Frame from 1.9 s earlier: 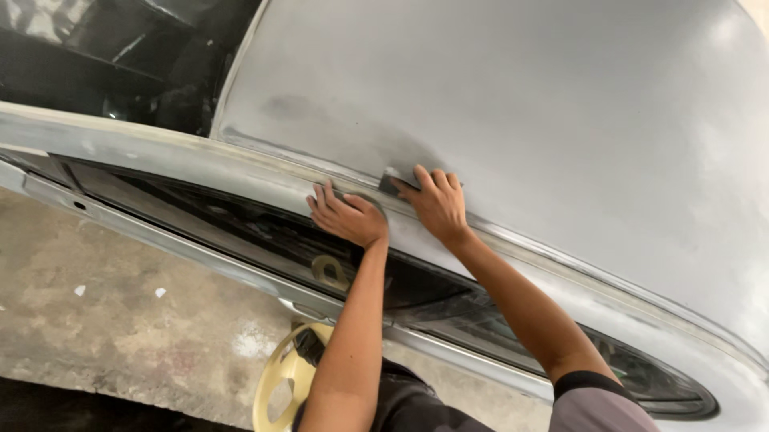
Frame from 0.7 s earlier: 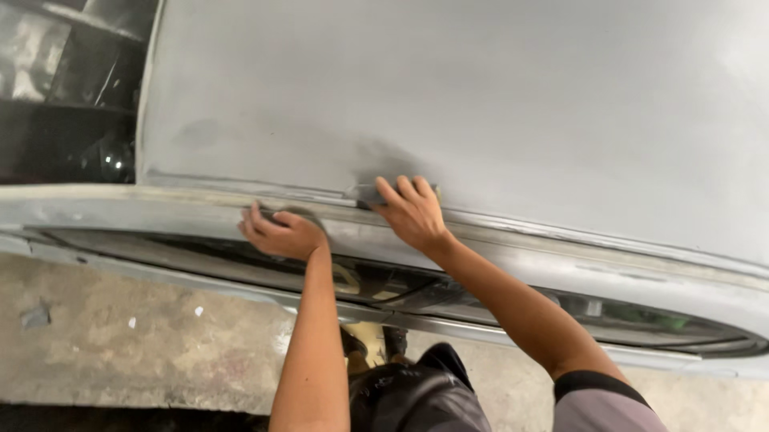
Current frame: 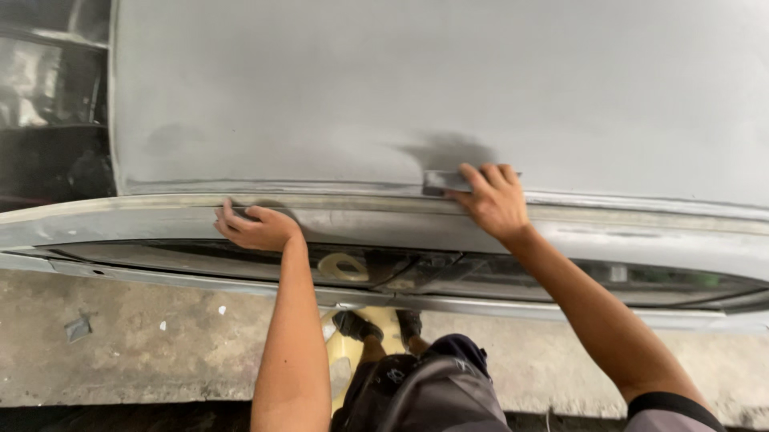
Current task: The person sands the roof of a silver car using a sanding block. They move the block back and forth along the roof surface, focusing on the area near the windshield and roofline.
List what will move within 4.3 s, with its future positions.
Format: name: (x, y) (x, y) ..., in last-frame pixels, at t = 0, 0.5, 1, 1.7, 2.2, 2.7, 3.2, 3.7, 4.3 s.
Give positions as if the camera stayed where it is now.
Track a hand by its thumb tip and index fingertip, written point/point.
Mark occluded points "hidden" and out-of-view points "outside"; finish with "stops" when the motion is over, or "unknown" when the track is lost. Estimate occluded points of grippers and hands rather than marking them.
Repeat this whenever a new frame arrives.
sanding block wrapped in gray sandpaper: (459, 182) (420, 177) (426, 177) (397, 169) (345, 169) (326, 175) (282, 172) (230, 172) (215, 169)
left hand: (243, 212)/(228, 201) (246, 209)/(230, 198) (247, 209)/(232, 198) (252, 204)/(231, 193) (221, 200)/(188, 200) (233, 205)/(209, 199) (233, 208)/(210, 203) (236, 205)/(216, 198) (166, 201)/(140, 199)
right hand: (439, 195)/(447, 175) (439, 196)/(422, 188) (438, 194)/(431, 180) (411, 187)/(398, 175) (362, 177)/(335, 172) (320, 176)/(292, 171) (269, 185)/(252, 173) (234, 185)/(219, 174) (231, 184)/(214, 172)

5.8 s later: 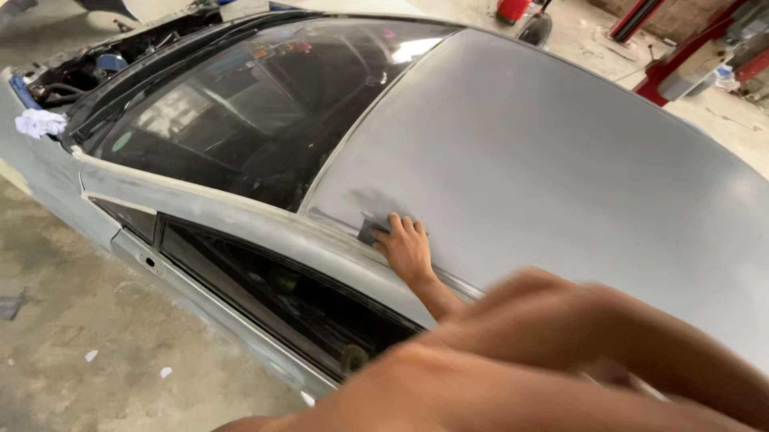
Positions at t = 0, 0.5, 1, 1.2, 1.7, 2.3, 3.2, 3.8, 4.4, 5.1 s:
sanding block wrapped in gray sandpaper: (384, 232) (384, 234) (369, 231) (392, 243) (361, 229) (352, 233) (358, 239) (339, 226) (341, 226) (348, 230)
right hand: (375, 245)/(372, 232) (379, 250)/(374, 236) (371, 250)/(366, 235) (376, 250)/(375, 238) (355, 243)/(347, 231) (337, 241)/(331, 228) (354, 246)/(338, 232) (331, 237)/(323, 224) (335, 241)/(332, 233) (337, 241)/(333, 226)

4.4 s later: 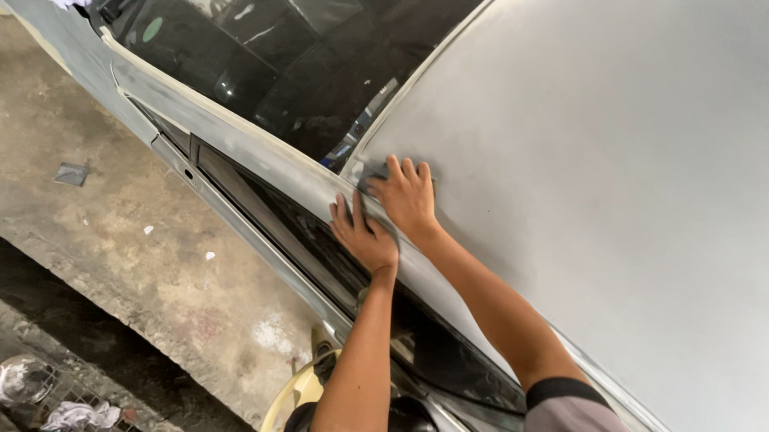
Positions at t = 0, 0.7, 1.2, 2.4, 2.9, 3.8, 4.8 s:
sanding block wrapped in gray sandpaper: (390, 180) (398, 188) (393, 184) (466, 249) (473, 256) (516, 282) (542, 294)
left hand: (366, 213)/(355, 193) (366, 214)/(360, 193) (367, 214)/(364, 193) (349, 215)/(357, 193) (347, 212)/(357, 189) (343, 206)/(353, 182) (348, 204)/(356, 182)
right hand: (381, 197)/(379, 186) (382, 199)/(381, 180) (379, 195)/(379, 179) (461, 262)/(454, 241) (452, 256)/(450, 237) (498, 287)/(502, 262) (514, 300)/(518, 272)

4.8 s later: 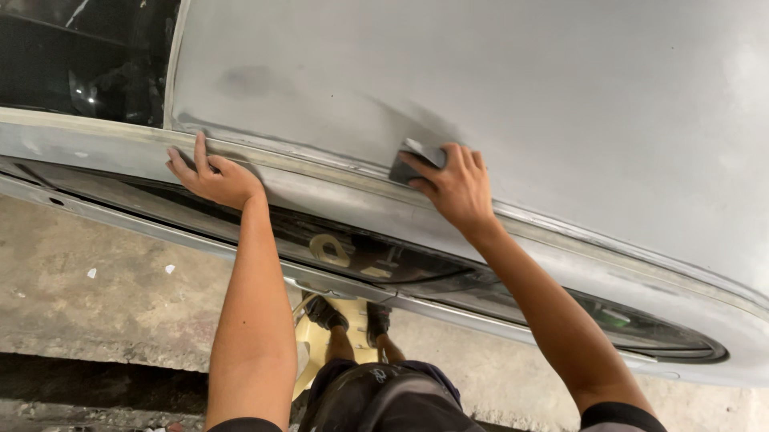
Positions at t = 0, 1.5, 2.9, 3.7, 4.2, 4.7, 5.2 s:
sanding block wrapped in gray sandpaper: (423, 163) (307, 127) (336, 141) (278, 122) (295, 121) (299, 118) (291, 121)
left hand: (203, 159)/(199, 131) (213, 162)/(209, 135) (205, 160)/(205, 133) (203, 157)/(201, 132) (192, 146)/(192, 120) (205, 151)/(203, 127) (209, 154)/(207, 130)
right hand: (401, 180)/(391, 152) (314, 154)/(297, 124) (312, 153)/(291, 121) (272, 141)/(254, 115) (295, 141)/(276, 110) (295, 141)/(271, 107) (287, 142)/(265, 111)

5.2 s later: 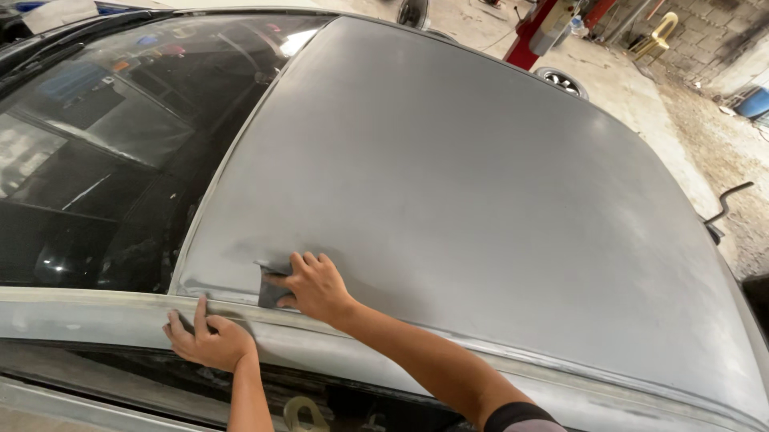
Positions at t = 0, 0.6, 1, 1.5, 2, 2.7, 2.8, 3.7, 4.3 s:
sanding block wrapped in gray sandpaper: (286, 286) (300, 290) (270, 280) (268, 285) (296, 289) (370, 275) (396, 284) (392, 366) (401, 394)
left hand: (201, 321)/(203, 298) (206, 323)/(206, 299) (207, 321)/(205, 299) (206, 319)/(207, 297) (200, 321)/(203, 297) (192, 307)/(192, 284) (195, 302)/(191, 277) (376, 358)/(382, 335) (393, 430)/(388, 387)
right hand: (281, 305)/(264, 279) (297, 306)/(281, 284) (268, 302)/(258, 279) (275, 305)/(261, 285) (292, 300)/(267, 285) (375, 284)/(373, 251) (394, 289)/(397, 261) (403, 418)/(402, 399) outside/(416, 407)

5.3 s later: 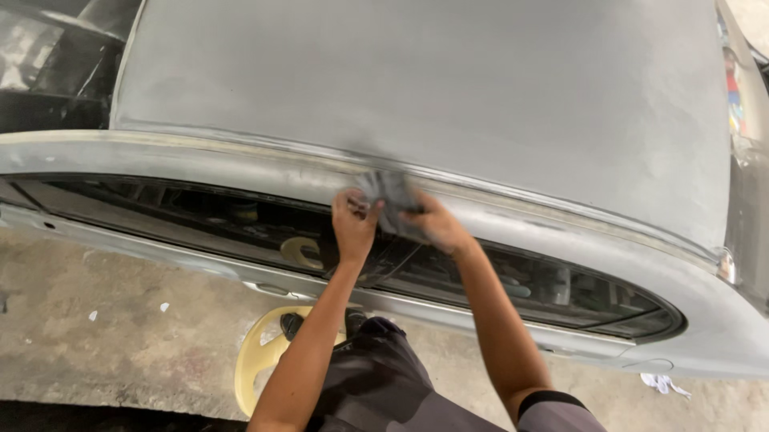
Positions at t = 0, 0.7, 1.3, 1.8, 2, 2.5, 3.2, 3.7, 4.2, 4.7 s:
sanding block wrapped in gray sandpaper: (390, 199) (404, 155) (392, 157) (373, 159) (346, 156) (366, 165) (312, 157) (355, 164) (362, 168) (349, 165)
left hand: (380, 202)/(365, 194) (315, 175)/(316, 175) (226, 146)/(193, 141) (232, 165)/(213, 153) (235, 167)/(216, 155) (238, 174)/(219, 162) (237, 173)/(220, 161) (237, 174)/(224, 161) (238, 179)/(221, 164) (234, 174)/(212, 164)
right hand: (397, 215)/(393, 190) (399, 165)/(401, 142) (386, 167)/(368, 139) (371, 173)/(355, 140) (360, 173)/(341, 139) (360, 175)/(343, 144) (338, 170)/(317, 142) (370, 177)/(348, 147) (364, 182)/(344, 151) (349, 171)/(326, 145)

